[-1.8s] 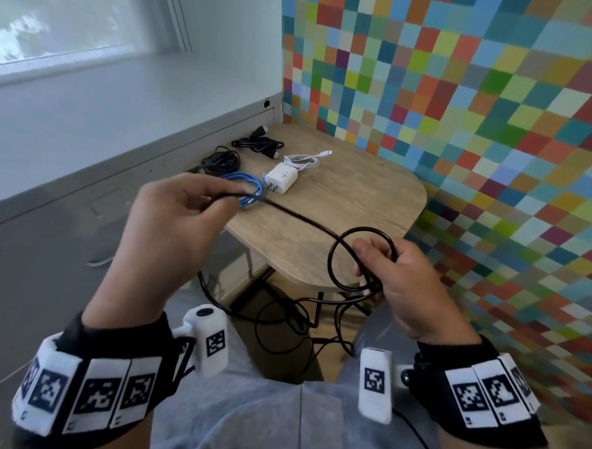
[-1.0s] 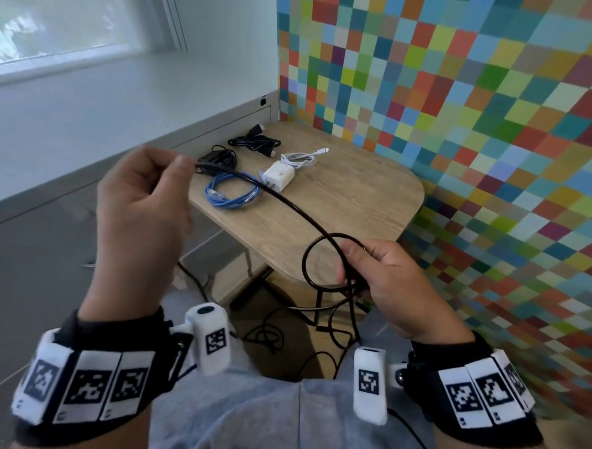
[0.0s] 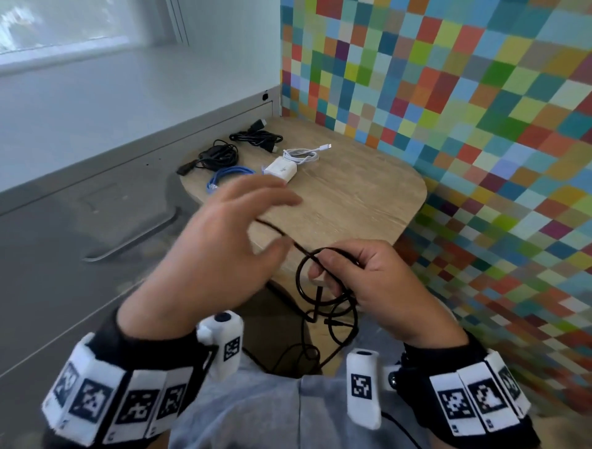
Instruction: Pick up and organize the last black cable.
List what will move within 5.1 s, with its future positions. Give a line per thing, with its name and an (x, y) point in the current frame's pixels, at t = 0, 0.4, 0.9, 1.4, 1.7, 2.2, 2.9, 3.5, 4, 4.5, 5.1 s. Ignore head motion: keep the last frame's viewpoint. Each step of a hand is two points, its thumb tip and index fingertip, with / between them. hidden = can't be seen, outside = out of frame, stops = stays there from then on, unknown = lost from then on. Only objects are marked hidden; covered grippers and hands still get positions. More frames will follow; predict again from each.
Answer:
long black cable: (328, 294) (344, 277) (341, 276) (338, 282) (334, 283) (341, 275) (337, 277) (332, 265) (335, 273) (335, 275) (329, 282)
left hand: (292, 238)/(301, 201) (241, 161)/(247, 176) (328, 235)/(319, 246) (266, 220)/(276, 174) (333, 275)/(331, 263) (249, 195)/(257, 179) (241, 184)/(246, 169) (290, 188)/(267, 216) (298, 238)/(309, 222) (231, 148)/(224, 180) (307, 226)/(306, 231)
right hand: (321, 249)/(312, 275) (350, 231)/(330, 255) (343, 233)/(326, 258) (337, 239)/(319, 261) (329, 240)/(318, 266) (347, 238)/(335, 262) (341, 240)/(324, 257) (337, 232)/(318, 245) (339, 236)/(321, 260) (338, 240)/(321, 262) (331, 248)/(307, 253)

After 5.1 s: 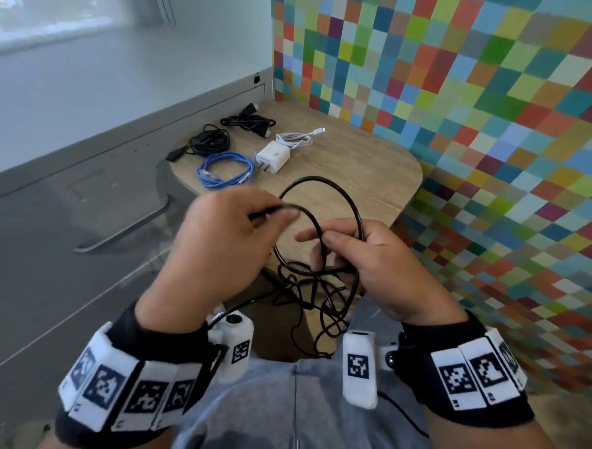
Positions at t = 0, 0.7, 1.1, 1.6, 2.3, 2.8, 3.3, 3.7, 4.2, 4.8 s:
long black cable: (322, 267) (304, 245) (308, 246) (305, 246) (317, 238) (324, 241) (307, 231) (304, 222) (305, 229) (310, 225)
left hand: (299, 210)/(298, 215) (276, 186)/(286, 197) (286, 190)/(302, 211) (261, 174)/(270, 201) (285, 189)/(287, 219) (262, 168)/(288, 190) (244, 157)/(270, 176) (236, 150)/(267, 163) (235, 150)/(263, 165) (225, 148)/(255, 161)
right hand: (324, 232)/(300, 237) (331, 220)/(322, 233) (313, 243)/(306, 229) (317, 226)/(313, 221) (352, 207)/(342, 219) (347, 195)/(343, 203) (315, 245)/(337, 230) (298, 254)/(289, 232) (298, 239)/(302, 227) (336, 218)/(344, 196)

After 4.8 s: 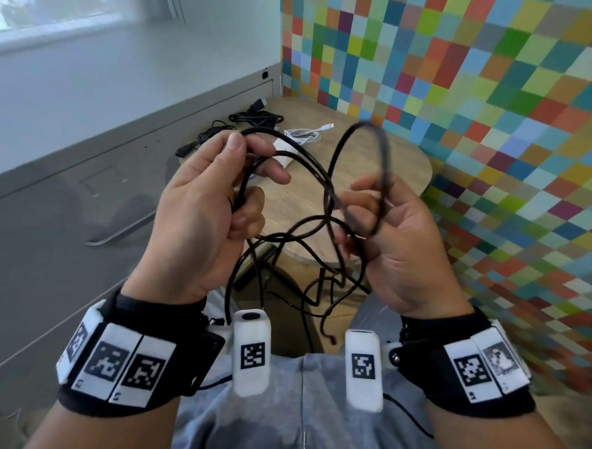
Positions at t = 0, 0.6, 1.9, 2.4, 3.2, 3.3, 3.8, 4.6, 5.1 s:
long black cable: (319, 220) (295, 221) (215, 204) (281, 211) (262, 197) (267, 207) (318, 243) (339, 259) (337, 248)
left hand: (235, 143)/(266, 155) (221, 139)/(252, 150) (108, 115)/(132, 115) (212, 130)/(244, 136) (186, 133)/(217, 139) (201, 137)/(232, 145) (249, 149)/(278, 165) (235, 168)/(253, 166) (322, 229)/(329, 209)
right hand: (345, 213)/(354, 192) (340, 220)/(340, 201) (459, 188)/(450, 179) (291, 233)/(284, 203) (413, 197)/(408, 181) (408, 199)/(398, 176) (327, 207)/(317, 203) (401, 178)/(386, 186) (357, 196)/(342, 202)

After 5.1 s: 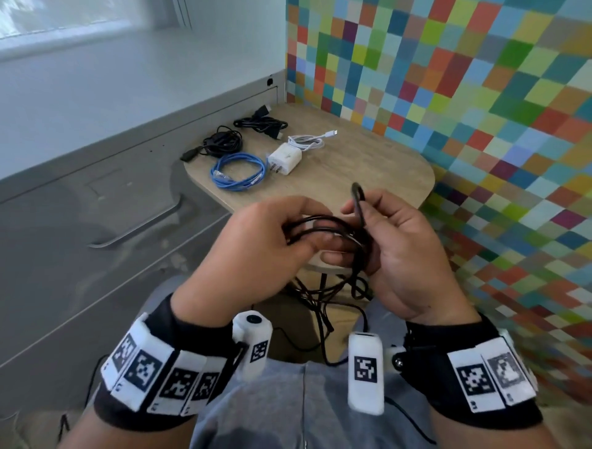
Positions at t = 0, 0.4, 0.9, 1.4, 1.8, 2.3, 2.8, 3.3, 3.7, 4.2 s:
long black cable: (340, 255) (323, 264) (317, 273) (310, 268) (313, 269) (356, 266) (343, 254) (347, 215) (315, 200) (317, 240)
left hand: (325, 235)/(333, 216) (269, 174)/(294, 192) (239, 164)/(247, 180) (202, 148)/(182, 183) (210, 173)/(199, 185) (390, 312)/(369, 278) (352, 261)/(348, 249) (314, 195)/(325, 197) (210, 149)/(217, 174) (291, 201)/(317, 206)
right hand: (361, 203)/(346, 210) (398, 191)/(386, 192) (398, 193)/(399, 183) (420, 183)/(402, 197) (421, 184)/(410, 202) (384, 189)/(377, 204) (393, 181)/(384, 199) (325, 228)/(316, 202) (402, 210)/(401, 182) (311, 236)/(305, 199)

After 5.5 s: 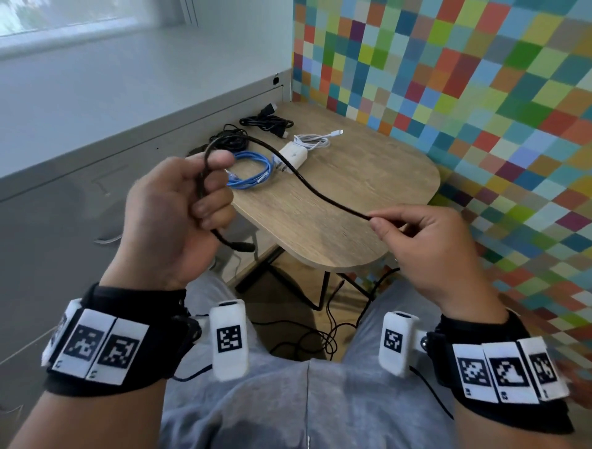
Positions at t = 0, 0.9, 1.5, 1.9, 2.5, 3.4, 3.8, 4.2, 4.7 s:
long black cable: (314, 193) (328, 241) (296, 181) (261, 183) (321, 226) (321, 226) (255, 171) (322, 234) (329, 249)
left hand: (204, 166)/(228, 162) (311, 220)/(326, 262) (231, 160)/(236, 181) (240, 156)/(254, 170) (323, 222)/(313, 241) (293, 187)/(295, 215) (208, 138)/(226, 161) (318, 221)/(308, 247) (309, 215)/(309, 241)
right hand: (373, 220)/(367, 216) (339, 252)/(332, 225) (369, 221)/(364, 215) (357, 228)/(350, 222) (323, 266)/(321, 257) (367, 204)/(350, 212) (371, 218)/(366, 212) (316, 252)/(317, 247) (351, 207)/(350, 247)

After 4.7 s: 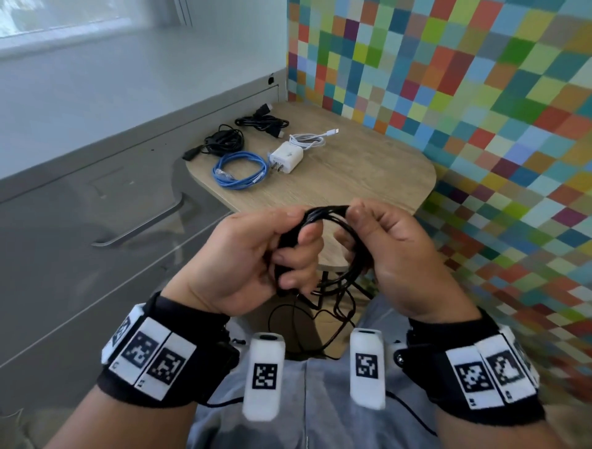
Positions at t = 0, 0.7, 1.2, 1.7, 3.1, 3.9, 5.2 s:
long black cable: (324, 248) (269, 206) (316, 257) (270, 193) (308, 210) (285, 207) (296, 206)
left hand: (303, 215)/(303, 241) (260, 170)/(272, 187) (316, 235)/(297, 277) (205, 149)/(214, 178) (351, 223)/(297, 227) (319, 228)/(279, 232) (329, 216)/(293, 233)
right hand: (345, 206)/(346, 246) (313, 258)/(307, 254) (316, 266)/(331, 256) (363, 227)/(364, 236) (335, 221)/(336, 217) (310, 253)/(304, 241) (355, 213)/(327, 219)

